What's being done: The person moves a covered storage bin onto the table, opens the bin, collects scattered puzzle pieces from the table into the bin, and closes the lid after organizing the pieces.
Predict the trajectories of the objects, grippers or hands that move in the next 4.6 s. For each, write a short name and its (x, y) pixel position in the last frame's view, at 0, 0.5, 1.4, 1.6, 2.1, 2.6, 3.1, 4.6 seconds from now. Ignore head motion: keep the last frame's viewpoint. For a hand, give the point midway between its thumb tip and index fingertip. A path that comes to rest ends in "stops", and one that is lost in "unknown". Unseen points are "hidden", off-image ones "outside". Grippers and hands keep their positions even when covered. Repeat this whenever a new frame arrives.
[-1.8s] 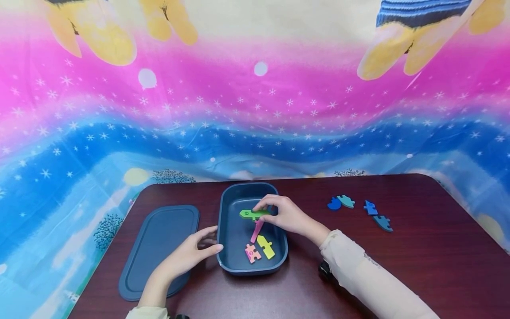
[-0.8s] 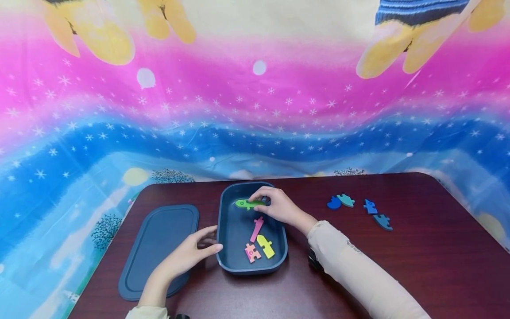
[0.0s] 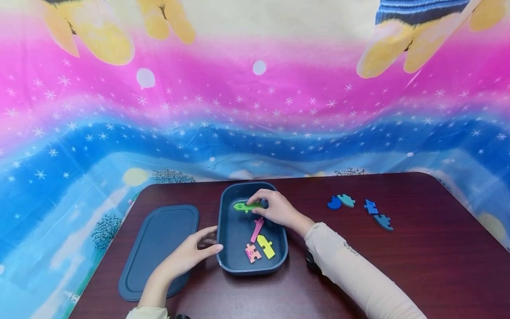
right hand: (252, 209) (253, 208) (260, 202) (265, 201) (280, 200) (292, 200) (303, 203) (336, 204)

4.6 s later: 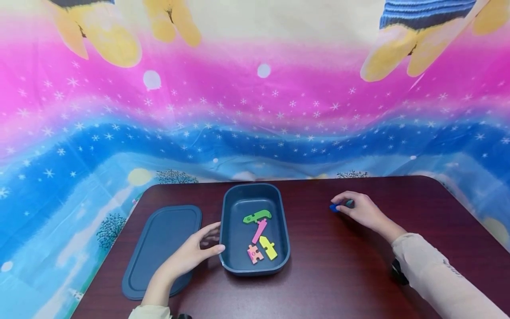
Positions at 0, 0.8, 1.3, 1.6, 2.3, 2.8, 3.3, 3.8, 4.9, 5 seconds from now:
rounded dark blue puzzle piece: (335, 207) (336, 205) (336, 204) (336, 205) (337, 206) (336, 205) (333, 205) (328, 209) (314, 222) (312, 224)
right hand: (338, 206) (337, 204) (334, 205) (333, 207) (333, 207) (333, 206) (332, 206) (327, 210) (311, 225) (309, 226)

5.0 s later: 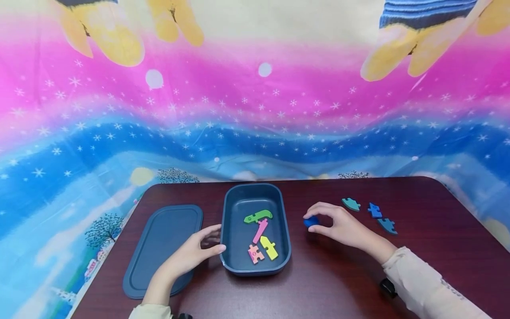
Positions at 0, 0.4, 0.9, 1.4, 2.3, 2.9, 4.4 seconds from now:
rounded dark blue puzzle piece: (312, 222) (301, 224) (288, 223) (276, 228) (261, 228) (259, 232) (241, 255)
right hand: (309, 225) (299, 228) (285, 228) (274, 233) (258, 233) stops

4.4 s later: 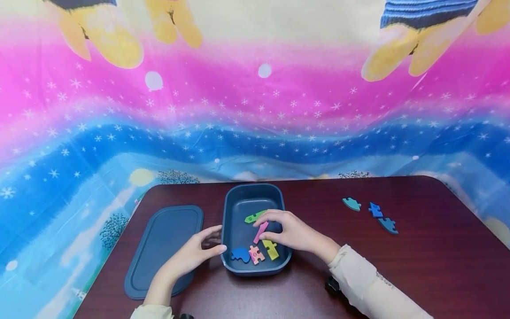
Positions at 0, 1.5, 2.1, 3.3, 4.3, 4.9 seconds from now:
right hand: (258, 234) (294, 217) (308, 211) (340, 202) (350, 199) (350, 201)

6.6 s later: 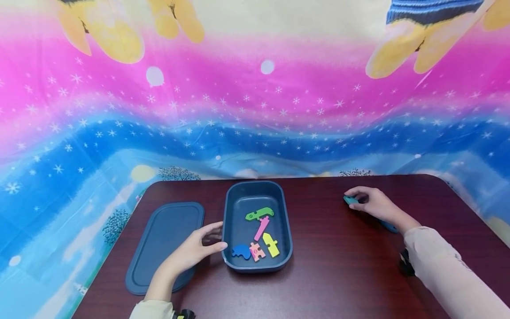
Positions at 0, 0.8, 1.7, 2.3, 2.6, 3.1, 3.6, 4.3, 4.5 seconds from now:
light teal puzzle piece: (351, 200) (340, 206) (325, 216) (313, 219) (306, 219) (290, 219) (278, 219) (273, 221) (272, 221)
right hand: (351, 201) (341, 207) (325, 217) (313, 222) (306, 223) (288, 223) (277, 223) (271, 225) (271, 225)

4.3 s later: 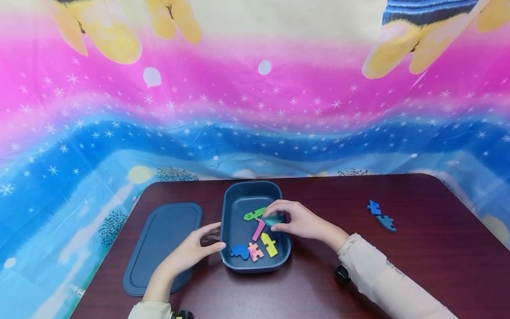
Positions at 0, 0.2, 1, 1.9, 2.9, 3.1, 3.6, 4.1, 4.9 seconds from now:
light teal puzzle piece: (271, 221) (270, 221) (270, 234) stops
right hand: (269, 225) (269, 225) (274, 222) (299, 226) (333, 223) (339, 222) (350, 223) (364, 220) (381, 216)

